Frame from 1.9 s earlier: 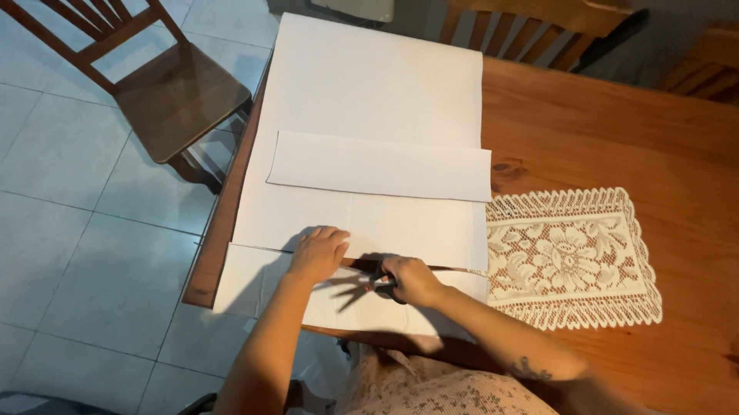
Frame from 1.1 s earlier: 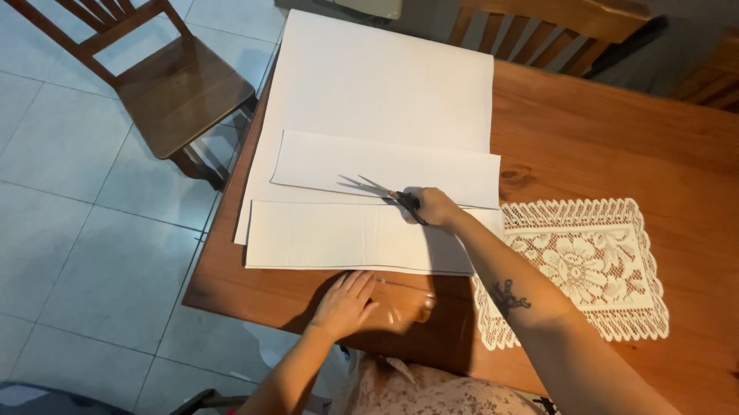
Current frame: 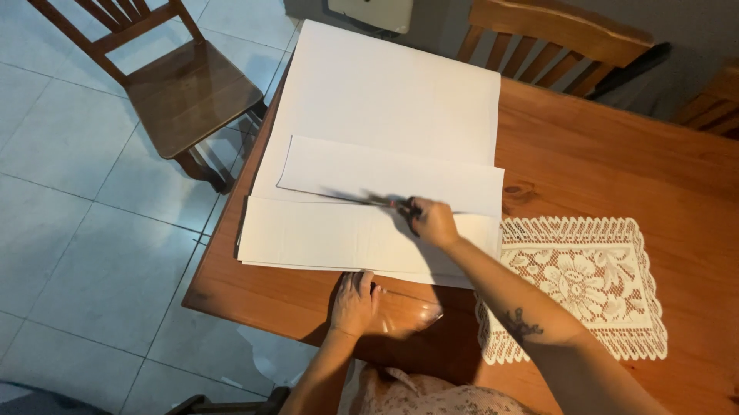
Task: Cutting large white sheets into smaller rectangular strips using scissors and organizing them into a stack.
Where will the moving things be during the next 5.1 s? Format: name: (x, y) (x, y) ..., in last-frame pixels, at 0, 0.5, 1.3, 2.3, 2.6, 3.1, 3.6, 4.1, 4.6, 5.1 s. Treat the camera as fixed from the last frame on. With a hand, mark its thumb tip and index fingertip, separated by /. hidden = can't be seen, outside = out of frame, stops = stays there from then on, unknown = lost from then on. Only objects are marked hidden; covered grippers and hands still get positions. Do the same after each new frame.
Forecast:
scissors with black and orange handles: (398, 206) (399, 145) (406, 183) (395, 258) (411, 285) (410, 275) (410, 265) (415, 264) (428, 276) (466, 268)
large white sheet: (381, 138) (379, 136) (381, 146) (365, 198) (367, 193) (368, 192) (367, 185) (352, 203) (350, 195) (356, 197)
white rectangular strip: (393, 176) (392, 158) (405, 165) stops
white rectangular strip: (369, 236) (373, 198) (373, 204) (399, 192) stops
left hand: (379, 287)/(371, 268) (377, 286)/(372, 269) (362, 272)/(375, 255) (323, 346)/(308, 324) (234, 324)/(212, 329) (218, 300)/(211, 300) (216, 296)/(211, 295) (210, 299)/(209, 298) (209, 301)/(205, 296) (216, 302)/(206, 297)
right hand: (410, 217)/(412, 209) (404, 174)/(407, 148) (417, 197)/(426, 181) (422, 262)/(415, 252) (430, 296)/(429, 277) (418, 299)/(424, 282) (409, 290)/(418, 270) (419, 285)/(421, 266) (445, 289)/(440, 279) (474, 278)/(476, 274)

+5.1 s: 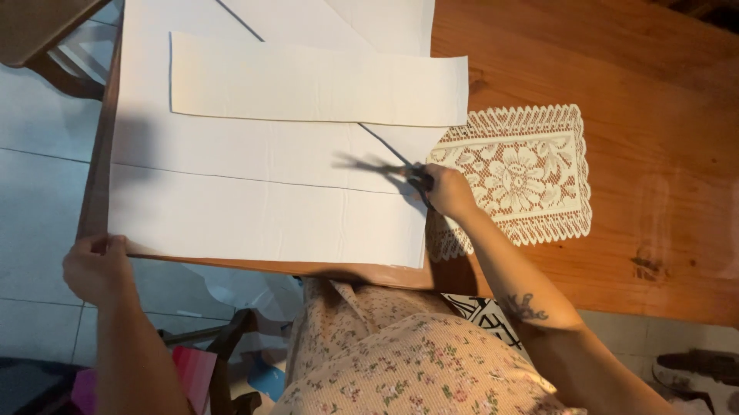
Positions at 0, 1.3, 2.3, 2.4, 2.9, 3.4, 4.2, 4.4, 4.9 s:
scissors with black and orange handles: (410, 172) (438, 189) (403, 198) (406, 198) (475, 202) (464, 197) (451, 197) (444, 195) (435, 194)
large white sheet: (277, 98) (295, 95) stops
left hand: (119, 240)/(105, 236) (124, 237)/(114, 226) (319, 205)/(281, 185) (331, 206)/(286, 188) stops
right hand: (419, 182)/(421, 177) (431, 209)/(441, 199) (429, 217)/(427, 196) (432, 215)/(430, 192) (478, 228)/(497, 225) (467, 222)/(483, 216) (461, 221)/(476, 214) (453, 220)/(469, 213) (445, 220)/(464, 211)

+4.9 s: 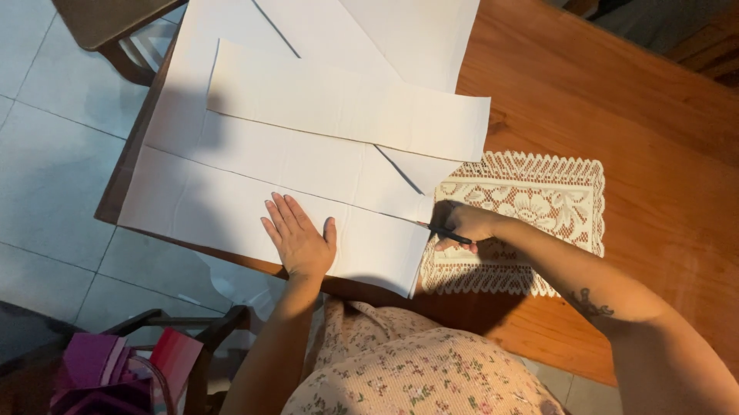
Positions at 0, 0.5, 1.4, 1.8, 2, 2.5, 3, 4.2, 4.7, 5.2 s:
scissors with black and orange handles: (431, 227) (423, 226) (398, 218) (392, 216) (389, 216) (377, 213) (370, 212) (351, 202) (346, 200) (334, 204)
left hand: (331, 219)/(288, 197) (331, 219)/(288, 198) (331, 219)/(288, 197) (332, 220)/(288, 198) (333, 220)/(288, 198) (333, 221)/(287, 199) (334, 221)/(289, 200) (327, 223)/(289, 201) (359, 237)/(356, 216) (366, 238)/(359, 215)
right hand: (436, 254)/(457, 248) (433, 252)/(448, 245) (420, 232)/(424, 236) (413, 232)/(415, 236) (409, 234)/(412, 237) (396, 231)/(401, 234) (391, 228)/(398, 230) (368, 222)/(375, 220) (352, 224)/(374, 216) (346, 229)/(358, 225)

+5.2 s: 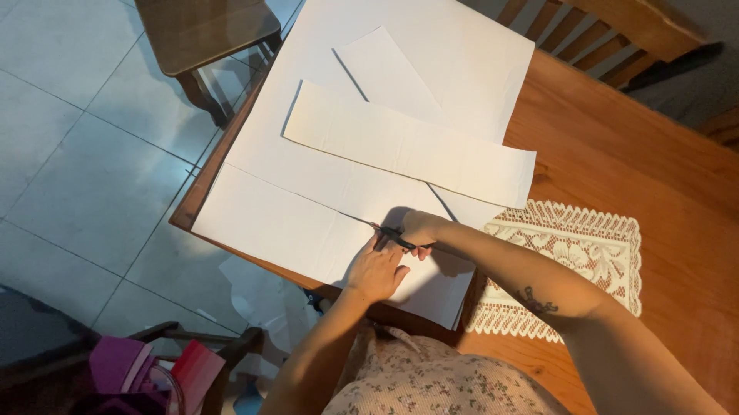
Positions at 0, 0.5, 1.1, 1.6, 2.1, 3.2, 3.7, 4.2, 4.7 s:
scissors with black and orange handles: (387, 232) (376, 225) (362, 222) (353, 218) (339, 213) (311, 201) (297, 199) (289, 194) (276, 186)
right hand: (396, 256)/(408, 254) (391, 247)/(401, 250) (355, 247)/(382, 243) (351, 241)/(376, 239) (336, 238)/(359, 236) (307, 226)/(327, 220) (295, 221)/(317, 217) (287, 216)/(303, 210) (273, 211)/(293, 205)

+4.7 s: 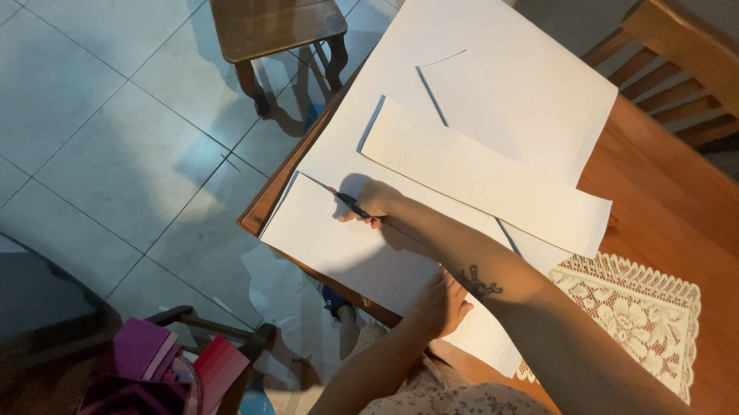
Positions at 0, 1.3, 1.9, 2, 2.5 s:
scissors with black and orange handles: (344, 198) (551, 307) (659, 376) (702, 395) outside
white rectangular strip: hidden (518, 300) outside outside outside
left hand: (471, 309)/(469, 291) (470, 308)/(475, 274) (473, 291)/(477, 268) (468, 292)/(475, 266) (472, 293)/(477, 257)
right hand: (339, 224)/(356, 220) (530, 327)/(545, 316) (636, 370)/(654, 375) (677, 385)/(695, 386) outside

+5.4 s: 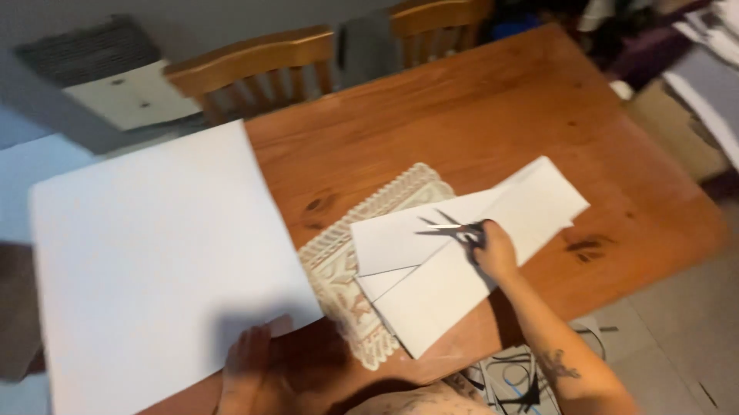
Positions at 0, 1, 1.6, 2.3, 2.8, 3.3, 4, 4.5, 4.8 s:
scissors with black and orange handles: (462, 231) (467, 239) (468, 364) (601, 279) (628, 213) stops
large white sheet: (162, 271) (170, 331) (306, 211) stops
white rectangular strip: (450, 222) (450, 222) (450, 222) (450, 222) (450, 222) (450, 222) (488, 219) (490, 229) (453, 172)
white rectangular strip: (479, 256) (485, 264) (485, 264) (485, 264) (500, 245) (509, 233) (499, 222) (503, 220) (469, 171)
left hand: (276, 342)/(274, 328) outside outside/(293, 408) unknown
right hand: (477, 248)/(476, 229) (471, 258)/(478, 238) (475, 386)/(483, 371) (606, 304)/(618, 295) (631, 224)/(645, 222) (587, 206)/(590, 195) (534, 209)/(526, 192) (566, 190)/(555, 181) (530, 120)/(524, 112)

